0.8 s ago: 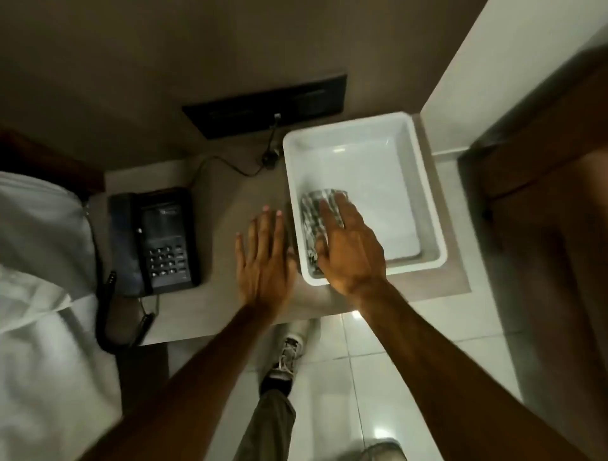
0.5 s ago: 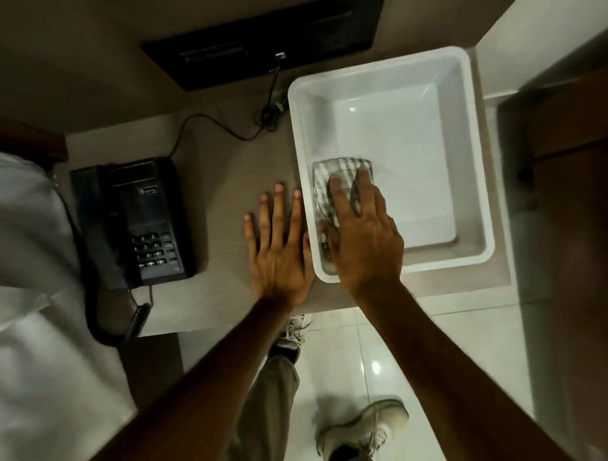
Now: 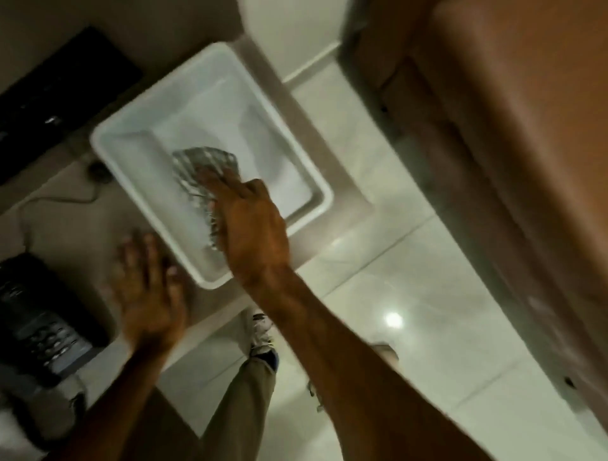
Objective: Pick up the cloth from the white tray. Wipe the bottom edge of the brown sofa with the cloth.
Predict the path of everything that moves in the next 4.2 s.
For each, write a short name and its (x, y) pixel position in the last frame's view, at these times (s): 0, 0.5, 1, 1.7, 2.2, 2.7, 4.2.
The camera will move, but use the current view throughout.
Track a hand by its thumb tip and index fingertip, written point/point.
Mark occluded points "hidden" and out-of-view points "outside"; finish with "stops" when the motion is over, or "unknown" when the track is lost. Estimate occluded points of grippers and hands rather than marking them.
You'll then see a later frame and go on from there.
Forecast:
grey and white checked cloth: (206, 185) (607, 429) (559, 384) (566, 327) (583, 349) (606, 388) (566, 326)
left hand: (177, 269)/(145, 240) outside outside outside outside outside outside
right hand: (227, 199)/(211, 167) outside (558, 394)/(554, 387) (579, 334)/(555, 324) (589, 349)/(574, 349) outside/(595, 387) (575, 328)/(557, 324)

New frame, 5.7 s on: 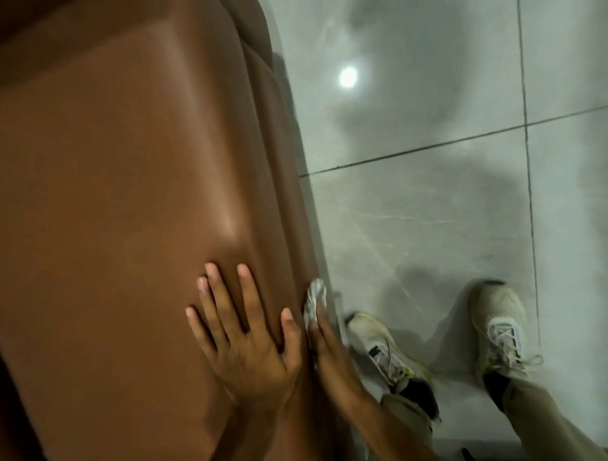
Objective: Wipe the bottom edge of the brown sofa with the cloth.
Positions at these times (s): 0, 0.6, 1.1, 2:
grey and white checked cloth: (313, 306) (281, 150) (323, 349) outside
left hand: (280, 310)/(236, 270) (249, 221)/(202, 169) (284, 389)/(246, 350) outside
right hand: (311, 319)/(318, 290) (281, 165)/(285, 145) (320, 355)/(323, 328) outside

